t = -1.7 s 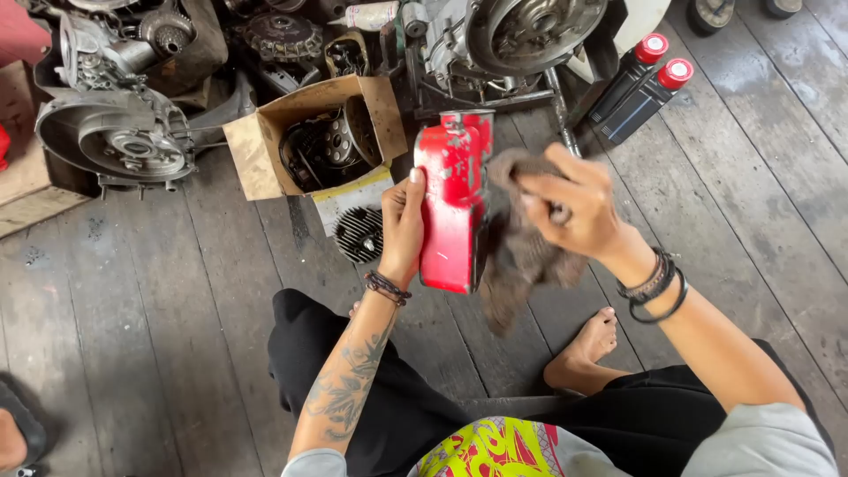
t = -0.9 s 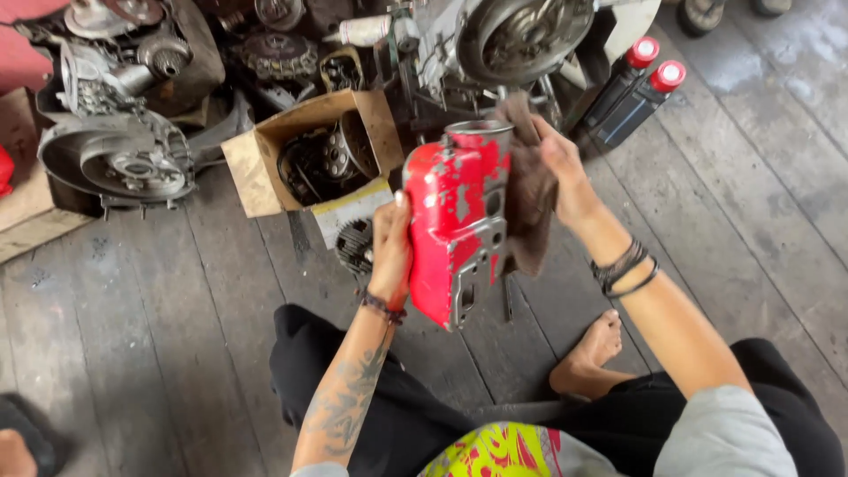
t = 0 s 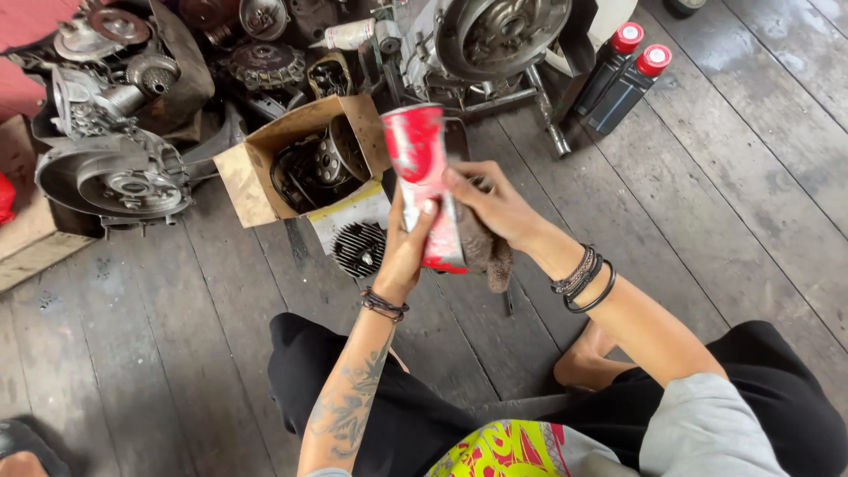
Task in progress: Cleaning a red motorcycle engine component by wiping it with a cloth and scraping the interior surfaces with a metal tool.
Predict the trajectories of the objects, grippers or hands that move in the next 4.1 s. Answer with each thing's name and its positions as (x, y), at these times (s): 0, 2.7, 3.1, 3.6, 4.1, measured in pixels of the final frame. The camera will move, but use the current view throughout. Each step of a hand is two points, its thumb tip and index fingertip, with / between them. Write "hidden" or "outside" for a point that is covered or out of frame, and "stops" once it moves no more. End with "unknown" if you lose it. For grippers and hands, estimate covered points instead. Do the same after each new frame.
red metal engine housing: (427, 186) (446, 244) (432, 242) (437, 230) (478, 212)
brown cloth rag: (485, 241) outside (542, 42) stops
black-handled wire brush: (507, 302) (507, 302) (511, 266) (526, 188) (533, 250)
left hand: (440, 200)/(408, 172) (403, 217)/(437, 237) (378, 231)/(408, 228) (376, 230)/(405, 215) (420, 206)/(444, 191)
right hand: (430, 174)/(440, 172) outside (503, 279)/(521, 274) (547, 209)/(547, 208) (582, 281)/(563, 255)

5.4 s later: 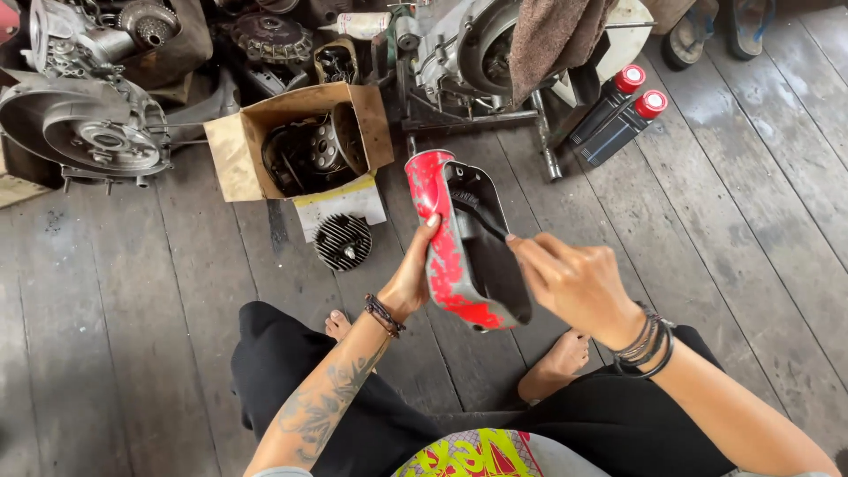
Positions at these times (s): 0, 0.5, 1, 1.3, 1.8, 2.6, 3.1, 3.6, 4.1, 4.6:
red metal engine housing: (466, 241) (463, 255) (462, 262) (463, 267) (459, 265) (462, 269) (465, 270) (460, 268) (470, 268) (476, 271)
black-handled wire brush: (501, 233) (522, 217) (562, 188) (561, 194) (544, 193) (566, 220) (554, 227) (580, 199) (591, 211) (571, 217)
left hand: (427, 217)/(447, 220) (441, 225)/(445, 228) (429, 223)/(459, 241) (427, 226)/(456, 245) (417, 226)/(446, 244) (424, 231)/(455, 242) (427, 234)/(456, 248) (422, 233)/(450, 246) (439, 234)/(462, 253) (441, 237)/(469, 254)
right hand: (530, 247)/(520, 245) (542, 220)/(535, 211) (573, 183)/(577, 180) (572, 183)/(569, 188) (557, 181)/(551, 189) (565, 212)/(574, 210) (552, 223)/(559, 220) (590, 192)/(595, 192) (588, 199)/(586, 205) (575, 203)/(577, 203)

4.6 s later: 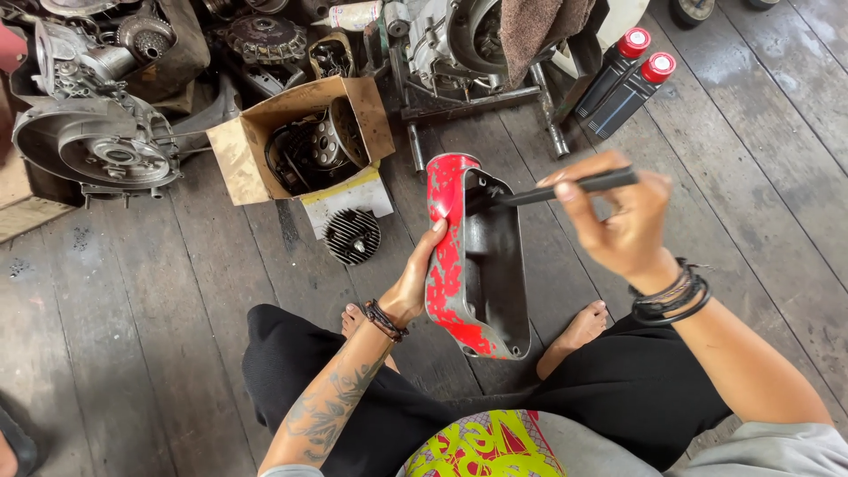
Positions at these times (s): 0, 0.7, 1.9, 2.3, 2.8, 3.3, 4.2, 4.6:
red metal engine housing: (476, 257) (469, 258) (419, 223) (388, 218) (392, 225) (400, 224) (413, 228) (424, 238)
black-handled wire brush: (550, 192) (559, 207) (515, 232) (463, 242) (461, 243) (468, 255) (459, 279) (457, 260)
left hand: (438, 224)/(469, 240) (430, 222)/(460, 234) (363, 234)/(398, 207) (324, 256)/(359, 206) (321, 261)/(357, 213) (336, 245)/(384, 183) (353, 252)/(427, 163) (346, 250)/(444, 164)
right hand: (565, 178)/(567, 178) (564, 198)/(572, 195) (535, 250)/(550, 243) (518, 250)/(489, 238) (511, 262)/(490, 254) (524, 268)/(489, 258) (510, 308)/(497, 290) (509, 283)/(494, 266)

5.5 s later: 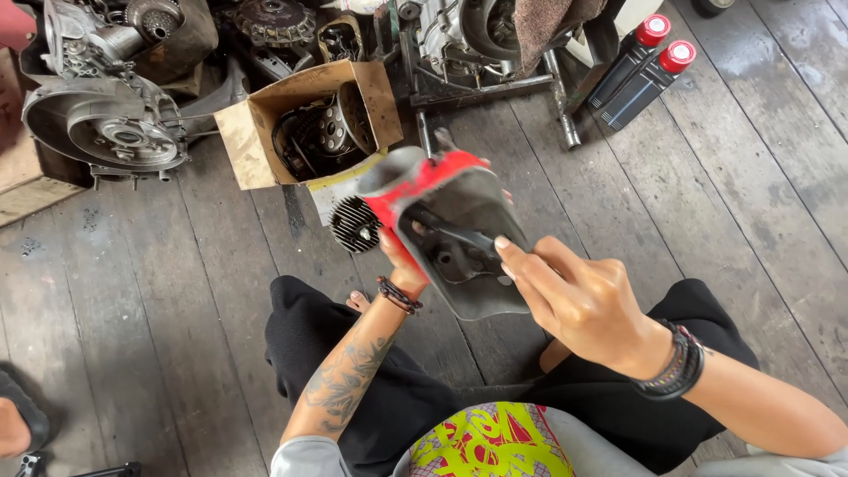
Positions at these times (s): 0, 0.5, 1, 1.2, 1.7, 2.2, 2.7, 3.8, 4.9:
red metal engine housing: (450, 233) (456, 215) (448, 209) (462, 220) (451, 208) (446, 194) (463, 207) (474, 224) (478, 226)
black-handled wire brush: (477, 240) (488, 219) (489, 222) (485, 214) (485, 207) (498, 189) (516, 187) (571, 172) (562, 175)
left hand: (368, 229)/(422, 223) (387, 213)/(446, 198) (371, 210)/(437, 197) (402, 213)/(439, 205) (370, 200)/(418, 212) (382, 202)/(425, 177) (405, 193)/(442, 178) (421, 184)/(465, 182) (431, 176)/(470, 182)
right hand: (522, 255)/(499, 242) (528, 238)/(512, 229) (534, 240)/(515, 231) (522, 228)/(502, 218) (530, 223)/(511, 217) (538, 208)/(526, 203) (554, 197)/(537, 189) (562, 180)/(566, 176) (559, 168)/(557, 174)

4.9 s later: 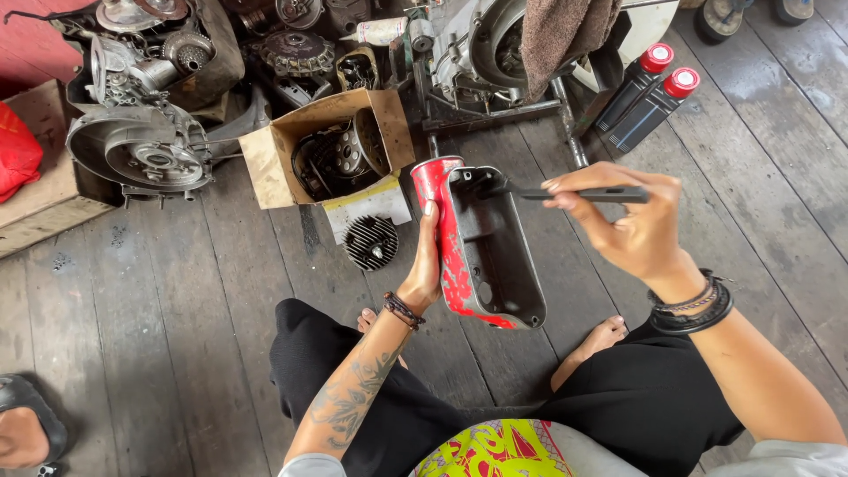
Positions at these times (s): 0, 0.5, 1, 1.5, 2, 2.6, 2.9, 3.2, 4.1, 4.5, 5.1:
red metal engine housing: (482, 244) (484, 246) (487, 252) (489, 252) (489, 256) (490, 256) (489, 254) (488, 255) (493, 257) stops
black-handled wire brush: (559, 195) (550, 203) (583, 190) (574, 197) (572, 200) (561, 209) (575, 204) (581, 201) (595, 198) (575, 203) (575, 213)
left hand: (437, 196)/(476, 202) (442, 196)/(481, 205) (440, 211)/(487, 211) (442, 210)/(490, 209) (441, 209)/(485, 215) (445, 212)/(491, 211) (443, 212)/(490, 210) (447, 197)/(487, 216) (451, 210)/(494, 217) (457, 200)/(486, 220) (456, 199)/(492, 218)
right hand: (556, 188)/(555, 194) (551, 196)/(551, 203) (575, 195)/(576, 190) (572, 202)/(574, 194) (573, 197)/(572, 197) (560, 212)/(560, 204) (567, 209)/(570, 201) (577, 196)/(576, 203) (582, 198)/(584, 197) (564, 199)/(564, 207) (566, 209)/(566, 213)

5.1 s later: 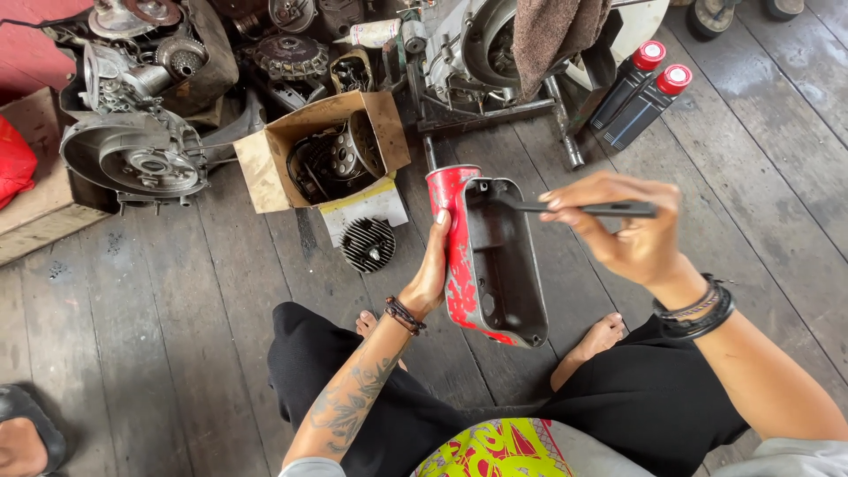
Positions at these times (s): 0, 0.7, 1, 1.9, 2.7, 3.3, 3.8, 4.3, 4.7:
red metal engine housing: (490, 256) (490, 257) (475, 248) (413, 235) (425, 235) (400, 222) (398, 222) (408, 221) (413, 221)
black-handled wire brush: (567, 208) (590, 207) (630, 183) (514, 252) (508, 257) (524, 258) (549, 241) (522, 241) (511, 246)
left hand: (448, 196)/(485, 215) (440, 209)/(488, 212) (422, 211)/(471, 211) (370, 258)/(387, 222) (375, 287)/(386, 244) (382, 284)/(387, 234) (390, 283)/(390, 226) (404, 282)/(406, 232) (396, 276)/(406, 220)
right hand: (557, 204)/(558, 208) (580, 212)/(588, 210) (630, 187)/(636, 184) (544, 264)/(556, 259) (541, 268)/(543, 264) (562, 273)/(560, 266) (595, 261)/(591, 255) (563, 255)/(559, 243) (551, 260)/(543, 248)

